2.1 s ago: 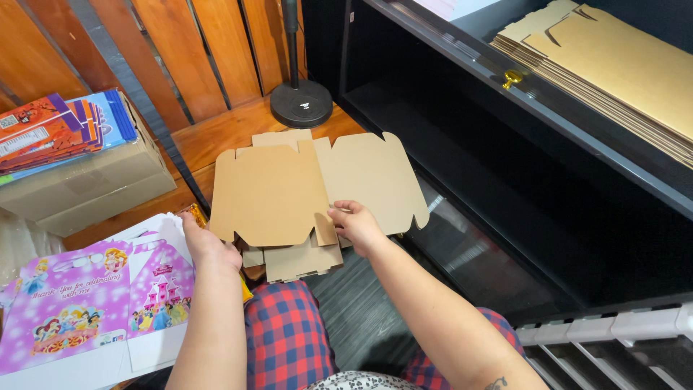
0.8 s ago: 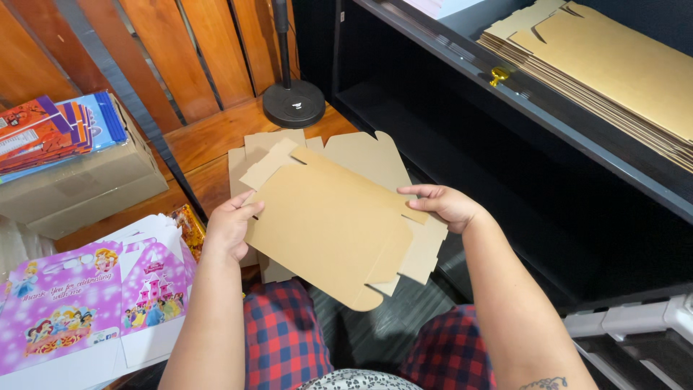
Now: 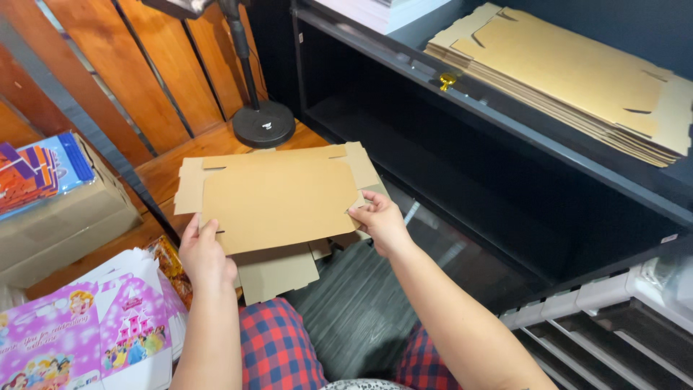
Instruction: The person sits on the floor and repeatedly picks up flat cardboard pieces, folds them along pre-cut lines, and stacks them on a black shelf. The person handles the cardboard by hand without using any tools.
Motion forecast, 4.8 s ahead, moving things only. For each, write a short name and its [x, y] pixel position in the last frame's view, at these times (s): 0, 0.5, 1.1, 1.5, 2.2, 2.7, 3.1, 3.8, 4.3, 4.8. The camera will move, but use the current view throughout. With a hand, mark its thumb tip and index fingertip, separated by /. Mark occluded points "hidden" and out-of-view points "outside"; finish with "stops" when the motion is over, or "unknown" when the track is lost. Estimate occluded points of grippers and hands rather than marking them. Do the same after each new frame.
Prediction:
brown die-cut cardboard box blank: [278, 198] [259, 168] [539, 56] [607, 40] [579, 40] [564, 61] [566, 60] [558, 65] stops
brown die-cut cardboard box blank: [279, 269] [279, 269] [279, 269] [279, 269] [279, 269] [279, 269] [279, 269] [279, 269] [279, 269] [296, 215]
left hand: [216, 219]/[196, 213] [188, 232]/[150, 229] [456, 140]/[438, 75] [519, 78]/[522, 7] [500, 61]/[504, 10] [492, 65]/[491, 39] [497, 67]/[489, 47] [484, 44]/[482, 36] [255, 220]/[245, 216] [237, 251]/[210, 242]
right hand: [347, 210]/[355, 192] [376, 196]/[374, 173] [666, 148]/[686, 114] outside [656, 92]/[671, 79] [633, 103]/[648, 102] [630, 109]/[651, 107] [641, 93]/[661, 76] [443, 199]/[442, 191] [388, 228]/[400, 217]

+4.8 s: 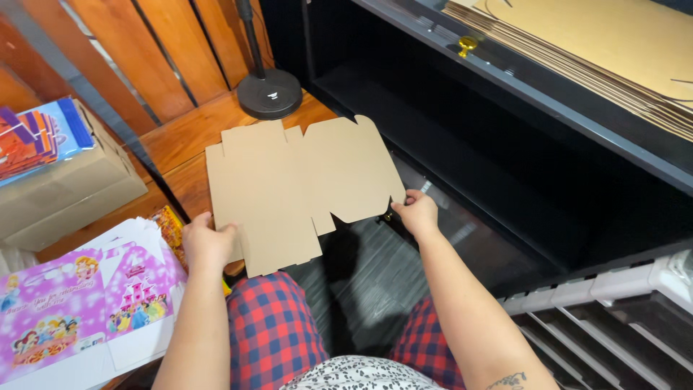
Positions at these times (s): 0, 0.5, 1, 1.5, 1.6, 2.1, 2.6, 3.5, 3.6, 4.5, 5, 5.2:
brown die-cut cardboard box blank: [298, 190] [292, 190] [291, 189] [293, 189] [292, 187] [273, 184] [235, 184] [223, 185] [220, 182] [291, 163] [285, 175] [274, 162]
left hand: [238, 224]/[211, 213] [240, 230]/[209, 218] [240, 222]/[213, 218] [238, 218]/[212, 217] [237, 217]/[213, 217] [152, 205]/[195, 206] [150, 212]/[192, 206] [169, 204]/[172, 208] [163, 203]/[170, 205] [265, 207]/[248, 204] [237, 216]/[221, 210] [220, 210]/[199, 201]
right hand: [393, 206]/[407, 195] [392, 207]/[407, 199] [392, 202]/[410, 192] [398, 176]/[402, 169] [400, 170]/[398, 162] [340, 144]/[308, 148] [286, 198]/[303, 185] [293, 194]/[294, 183] [293, 192]/[293, 180] [295, 200]/[305, 189] [361, 177]/[371, 179] [361, 173]/[370, 167]

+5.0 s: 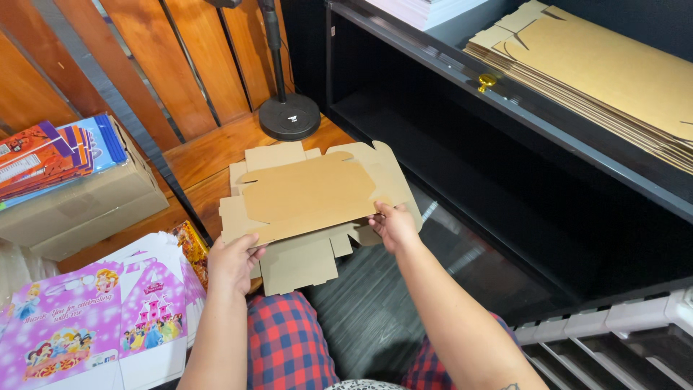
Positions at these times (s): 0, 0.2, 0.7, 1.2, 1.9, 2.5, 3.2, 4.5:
brown die-cut cardboard box blank: [311, 198] [305, 187] [428, 134] [645, 84] [625, 59] [609, 65] [603, 70] [617, 77]
left hand: [257, 236]/[241, 229] [245, 231]/[223, 221] [316, 191]/[298, 177] [500, 99]/[498, 89] [523, 26]/[504, 22] [508, 35]/[490, 32] [509, 41]/[487, 39] [283, 215]/[279, 205]
right hand: [377, 201]/[386, 204] [380, 199]/[389, 193] [565, 191]/[587, 173] outside outside outside outside [456, 251]/[455, 251]

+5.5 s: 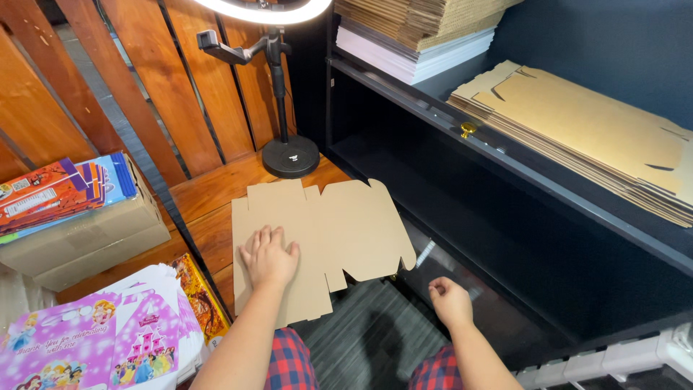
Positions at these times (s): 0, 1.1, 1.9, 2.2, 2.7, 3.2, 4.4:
brown die-cut cardboard box blank: [314, 241] [314, 241] [317, 241] [318, 239] [319, 239] [309, 242] [290, 226]
brown die-cut cardboard box blank: hidden hidden hidden hidden hidden [368, 260] [353, 226]
left hand: [294, 245]/[282, 232] [296, 246]/[282, 232] [297, 246]/[282, 232] [297, 245]/[282, 232] [294, 245]/[283, 234] [308, 215]/[309, 213] [267, 219]/[256, 195]
right hand: [431, 289]/[429, 287] [403, 265]/[419, 251] [406, 258]/[421, 243] [408, 254]/[424, 238] [416, 227]/[418, 221] [379, 208]/[368, 202] [425, 225]/[425, 212]

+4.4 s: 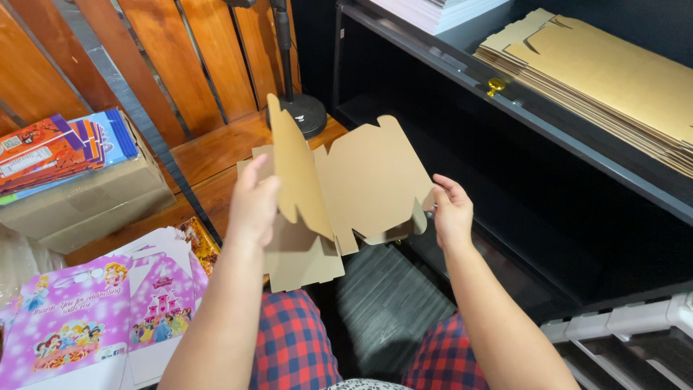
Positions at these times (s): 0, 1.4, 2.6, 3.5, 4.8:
brown die-cut cardboard box blank: [298, 190] [290, 253] hidden hidden hidden
brown die-cut cardboard box blank: [363, 190] [295, 205] [310, 182] [431, 121] [633, 59]
left hand: [276, 181]/[263, 156] [249, 210]/[245, 195] [240, 187]/[231, 182] [327, 148]/[325, 132] [550, 27]/[536, 14]
right hand: [437, 189]/[437, 176] [348, 209]/[343, 194] [383, 202]/[375, 189] [529, 153]/[545, 129] outside

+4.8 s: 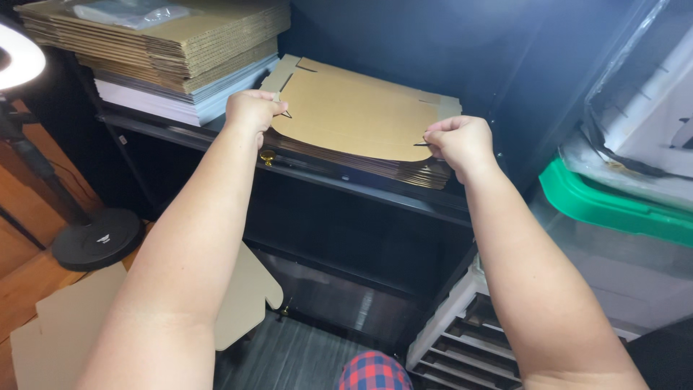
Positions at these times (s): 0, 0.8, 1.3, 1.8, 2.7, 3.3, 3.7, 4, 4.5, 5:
brown die-cut cardboard box blank: [357, 112] [352, 123] stops
brown die-cut cardboard box blank: [233, 298] [233, 298] [233, 298] [233, 298] [233, 298] [233, 298] [233, 298] [121, 350] [116, 352] [91, 357]
left hand: [282, 103]/[270, 95] [281, 116]/[274, 111] [283, 117]/[275, 116] [282, 122]/[273, 120] [125, 313]/[114, 313] outside/[87, 376] outside/[86, 379] outside/[84, 381] outside/[90, 383] [102, 383]/[93, 381]
right hand: [427, 137]/[428, 131] [420, 146]/[419, 143] [418, 144]/[418, 142] [416, 148]/[417, 145] [289, 234]/[288, 231] [264, 315]/[276, 287] [268, 311]/[279, 289] [266, 312]/[278, 289] [259, 300]/[272, 279] [257, 246]/[230, 257]

